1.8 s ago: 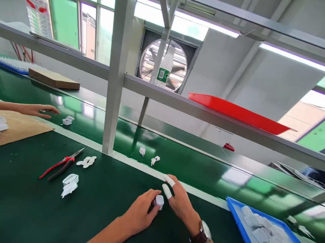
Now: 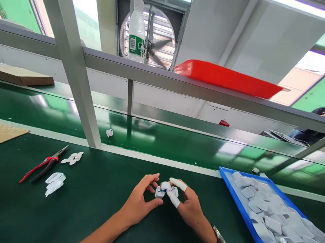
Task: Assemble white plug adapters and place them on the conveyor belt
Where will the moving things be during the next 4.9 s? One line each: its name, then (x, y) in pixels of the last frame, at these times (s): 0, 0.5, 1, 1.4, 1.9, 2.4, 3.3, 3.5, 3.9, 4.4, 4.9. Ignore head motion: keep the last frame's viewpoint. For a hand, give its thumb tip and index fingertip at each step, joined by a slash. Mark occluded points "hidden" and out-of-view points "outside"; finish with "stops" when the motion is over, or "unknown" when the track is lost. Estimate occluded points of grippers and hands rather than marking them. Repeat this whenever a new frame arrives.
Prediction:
white plug with wired circuit board: (169, 188) (174, 185) (168, 187) (156, 196) (155, 197) (156, 200) (158, 201) (160, 201) (158, 199) (157, 199) (154, 197)
left hand: (160, 200)/(160, 176) (156, 192)/(162, 184) (155, 196)/(160, 182) (156, 197)/(162, 185) (156, 197)/(163, 190) (158, 201)/(166, 192) (163, 203)/(164, 192) (162, 202)/(164, 192) (163, 203)/(165, 194) (164, 203)/(164, 193) (158, 201)/(165, 191)
right hand: (170, 192)/(169, 181) (178, 188)/(176, 179) (176, 195)/(173, 187) (174, 206)/(172, 197) (174, 207)/(167, 198) (171, 207)/(165, 197) (170, 203)/(168, 191) (169, 204)/(167, 193) (170, 205)/(166, 194) (170, 204)/(165, 196) (166, 205)/(160, 196)

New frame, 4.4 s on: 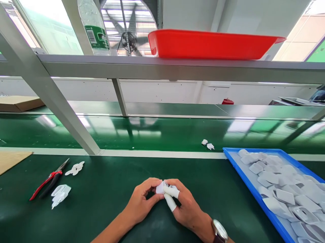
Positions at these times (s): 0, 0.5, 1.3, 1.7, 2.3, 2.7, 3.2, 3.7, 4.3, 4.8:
white adapter housing: (160, 189) (161, 196) (154, 143) (53, 147) stops
white plug with wired circuit board: (167, 190) (168, 198) (160, 141) (55, 144) stops
white adapter housing: hidden hidden hidden hidden hidden hidden (150, 179) (153, 187) (158, 200) (158, 200)
white plug with wired circuit board: (208, 144) (208, 144) (208, 144) (208, 144) (208, 144) (208, 144) (208, 144) (149, 146) (145, 180) (156, 190)
left hand: (164, 195)/(163, 185) (160, 194)/(164, 184) (148, 146)/(148, 141) (145, 150)/(142, 141) (155, 190)/(150, 193) (160, 194)/(158, 199) (151, 180)/(154, 171) (159, 191)/(160, 174) (149, 183)/(151, 172) (157, 199)/(158, 182)
right hand: (169, 195)/(161, 189) (167, 197)/(159, 189) (157, 201)/(152, 195) (160, 198)/(161, 202) (198, 169)/(200, 170) (241, 156)/(240, 153) (154, 189)/(141, 178) (150, 148)/(150, 145) (155, 190)/(154, 187) (162, 193)/(157, 179)

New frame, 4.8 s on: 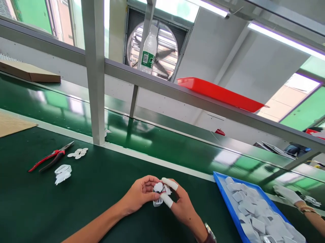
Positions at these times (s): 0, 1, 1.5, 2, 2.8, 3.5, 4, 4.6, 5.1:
white adapter housing: (157, 201) (158, 185) (158, 185) (161, 187) (162, 189) stops
white plug with wired circuit board: (161, 188) (163, 192) (155, 197) (150, 201) (148, 201) (149, 202) (153, 198) (154, 203) (151, 203)
left hand: (161, 197)/(161, 184) (159, 192)/(160, 181) (156, 182)/(160, 179) (158, 189)/(158, 183) (159, 194)/(157, 188) (162, 196)/(159, 190) (164, 192)/(165, 185) (165, 191)/(166, 185) (165, 192)/(166, 188)
right hand: (163, 195)/(161, 181) (176, 196)/(175, 184) (175, 199)/(174, 189) (172, 201)/(173, 192) (170, 202)/(169, 193) (170, 202)/(168, 192) (169, 199)/(168, 189) (168, 200)/(168, 188) (168, 200)/(165, 192)

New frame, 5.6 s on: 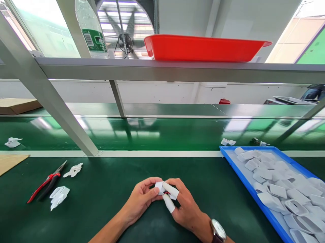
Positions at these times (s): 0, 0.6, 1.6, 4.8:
white adapter housing: (159, 188) (157, 187) (160, 185) (74, 148)
white plug with wired circuit board: (167, 192) (165, 191) (167, 186) (73, 146)
left hand: (160, 188)/(163, 181) (160, 188)/(162, 182) (155, 184)/(155, 172) (163, 203)/(170, 202)
right hand: (169, 195)/(163, 186) (168, 195)/(162, 187) (169, 193)/(165, 183) (229, 158)/(230, 153)

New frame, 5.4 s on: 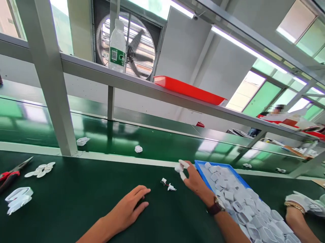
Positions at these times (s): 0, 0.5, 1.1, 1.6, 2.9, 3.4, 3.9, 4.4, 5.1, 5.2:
white adapter housing: (179, 167) (137, 184) (147, 183) (144, 181) (142, 183) (148, 188) (148, 188) (149, 190) (149, 188) (150, 187)
white plug with wired circuit board: (168, 185) (168, 185) (158, 181) (151, 187) (160, 185) (154, 189) (153, 189) (153, 191) (155, 190) (157, 191)
left hand: (146, 202)/(152, 193) (135, 191)/(140, 181) (146, 192)/(149, 177) (150, 191)/(148, 186) (139, 188)/(143, 180) (144, 193)/(148, 184) (144, 194)/(150, 185) (146, 198)/(151, 188) (149, 197)/(149, 188) (150, 196)/(150, 187)
right hand: (183, 173)/(178, 163) (163, 186)/(163, 169) (163, 185)/(158, 177) (157, 195)/(151, 191) (161, 190)/(161, 181) (157, 195)/(156, 187) (157, 196)/(152, 189) (154, 199)/(150, 189) (155, 196)/(150, 189) (155, 195)/(153, 185)

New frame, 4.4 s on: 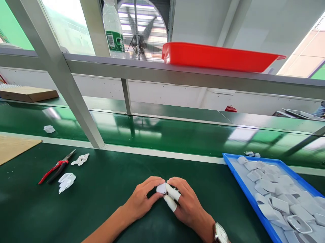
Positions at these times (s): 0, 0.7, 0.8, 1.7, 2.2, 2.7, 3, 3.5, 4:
white adapter housing: (161, 188) (161, 186) (162, 185) (162, 185) (161, 185) (158, 187) (153, 162) (147, 140) (139, 139)
white plug with wired circuit board: (167, 190) (169, 189) (171, 191) (170, 189) (168, 191) (164, 195) (160, 166) (152, 138) (144, 137)
left hand: (162, 193)/(166, 184) (164, 193)/(164, 183) (165, 193)/(164, 182) (165, 192)/(165, 182) (163, 190)/(165, 181) (157, 190)/(163, 179) (152, 163)/(154, 158) (149, 140)/(146, 136) (158, 194)/(165, 188)
right hand: (170, 195)/(164, 186) (170, 193)/(163, 187) (170, 192)/(166, 183) (170, 193)/(164, 184) (168, 186)/(165, 182) (171, 189)/(167, 181) (173, 191)/(166, 187) (167, 194)/(166, 198) (172, 186)/(171, 188)

